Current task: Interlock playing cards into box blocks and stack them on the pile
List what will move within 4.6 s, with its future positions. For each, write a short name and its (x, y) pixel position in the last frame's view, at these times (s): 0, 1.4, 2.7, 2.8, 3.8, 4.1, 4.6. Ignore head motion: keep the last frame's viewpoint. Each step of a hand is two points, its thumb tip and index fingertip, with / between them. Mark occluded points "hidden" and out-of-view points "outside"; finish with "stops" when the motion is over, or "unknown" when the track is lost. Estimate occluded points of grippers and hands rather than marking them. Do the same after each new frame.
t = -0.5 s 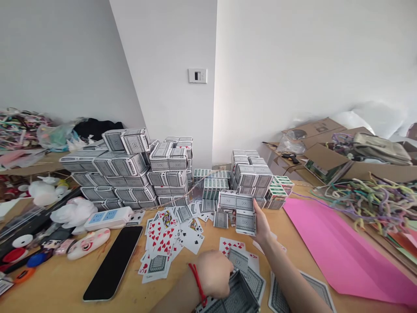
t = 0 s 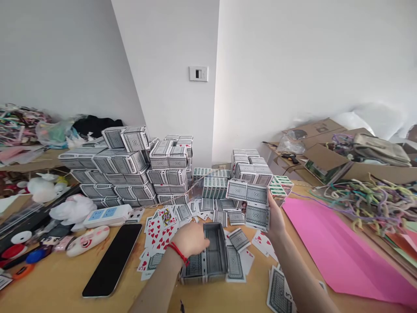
L-shaped playing-card box lid: (251, 202) (224, 233) (226, 218) (232, 211) (236, 212) (230, 216) (224, 207)
L-shaped playing-card box base: (211, 257) (208, 256) (208, 256) (208, 256) (220, 234) (219, 241) (219, 241)
left hand: (204, 241)/(204, 230) (208, 205)/(216, 206) (231, 236)/(226, 199) (210, 208)/(217, 197) (205, 206)/(208, 201) (216, 222)/(220, 201) (208, 218)/(212, 197)
right hand: (266, 193)/(251, 188) (237, 261)/(227, 208) (238, 238)/(229, 208) (243, 231)/(235, 204) (246, 228)/(239, 205) (237, 233)/(232, 208) (237, 223)/(237, 193)

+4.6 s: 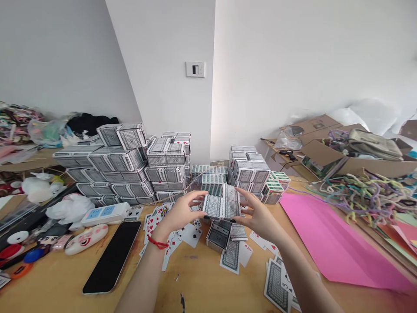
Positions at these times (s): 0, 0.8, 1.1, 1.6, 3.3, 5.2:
L-shaped playing-card box lid: (222, 203) (231, 208) (225, 217) (221, 219) (219, 217) (218, 213)
L-shaped playing-card box base: (220, 233) (220, 233) (220, 233) (220, 233) (214, 240) (222, 237)
left hand: (206, 214)/(210, 193) (241, 240)/(235, 207) (217, 212)/(217, 191) (212, 212)/(213, 195) (220, 228)/(212, 230) (224, 225)/(216, 230)
right hand: (235, 218)/(235, 189) (233, 226)/(236, 186) (232, 242)/(225, 196) (230, 247)/(219, 201) (221, 240)/(218, 206) (228, 227)/(226, 206)

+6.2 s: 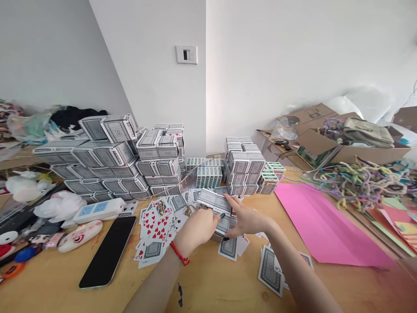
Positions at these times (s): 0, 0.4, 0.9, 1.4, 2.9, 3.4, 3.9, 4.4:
left hand: (219, 215)/(212, 225) (217, 228)/(211, 230) (217, 226)/(209, 231) (217, 227)/(208, 233) unknown
right hand: (228, 238)/(225, 193) (231, 240)/(224, 196) (234, 237)/(223, 197) stops

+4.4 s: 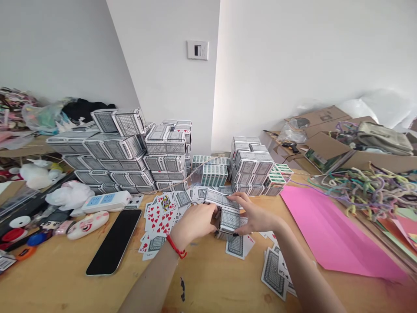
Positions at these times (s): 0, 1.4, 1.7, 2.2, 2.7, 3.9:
left hand: (213, 227)/(216, 219) (198, 206)/(197, 216) (201, 198)/(197, 213) (203, 200)/(199, 214) (204, 199)/(198, 215) (216, 218)/(211, 228)

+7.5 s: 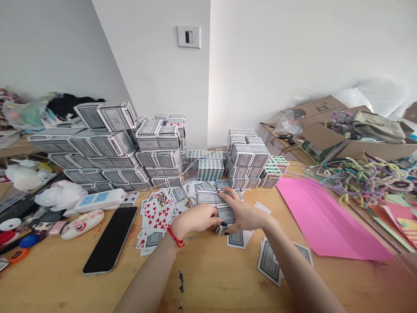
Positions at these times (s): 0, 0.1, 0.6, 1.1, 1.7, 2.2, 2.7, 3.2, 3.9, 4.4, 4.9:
L-shaped playing-card box base: (220, 229) (220, 229) (218, 229) (218, 229) (218, 229) (219, 231) (220, 226) (214, 226) (211, 230) (211, 232) (214, 233)
left hand: (224, 222)/(213, 229) (224, 222)/(214, 229) (221, 216)/(215, 229) (221, 217)/(215, 229) (213, 245)/(211, 234) (224, 239)/(215, 218) (214, 231)/(210, 218) (201, 212)/(203, 201) (199, 218)/(201, 211) (202, 220)/(203, 213) (203, 223)/(205, 215)
right hand: (229, 233)/(218, 194) (227, 234)/(218, 194) (221, 229)/(216, 194) (220, 229)/(216, 195) (216, 231)/(216, 191) (214, 231)/(217, 191) (221, 218)/(225, 190) unknown

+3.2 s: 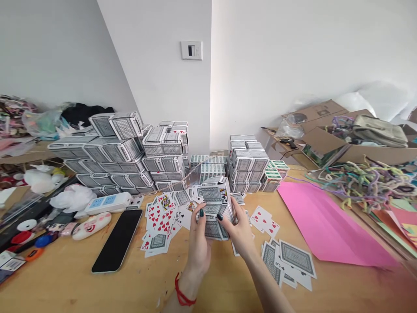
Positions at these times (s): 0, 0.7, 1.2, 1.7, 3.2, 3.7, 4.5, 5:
L-shaped playing-card box lid: (214, 201) (214, 204) (215, 205) (216, 206) (209, 230) stops
L-shaped playing-card box base: (215, 228) (213, 232) (212, 234) (215, 235) (211, 261) stops
left hand: (202, 214)/(204, 204) (201, 220)/(203, 214) (204, 223)/(205, 216) (204, 226)/(207, 218) (205, 231)/(207, 219) (201, 234)/(205, 226) stops

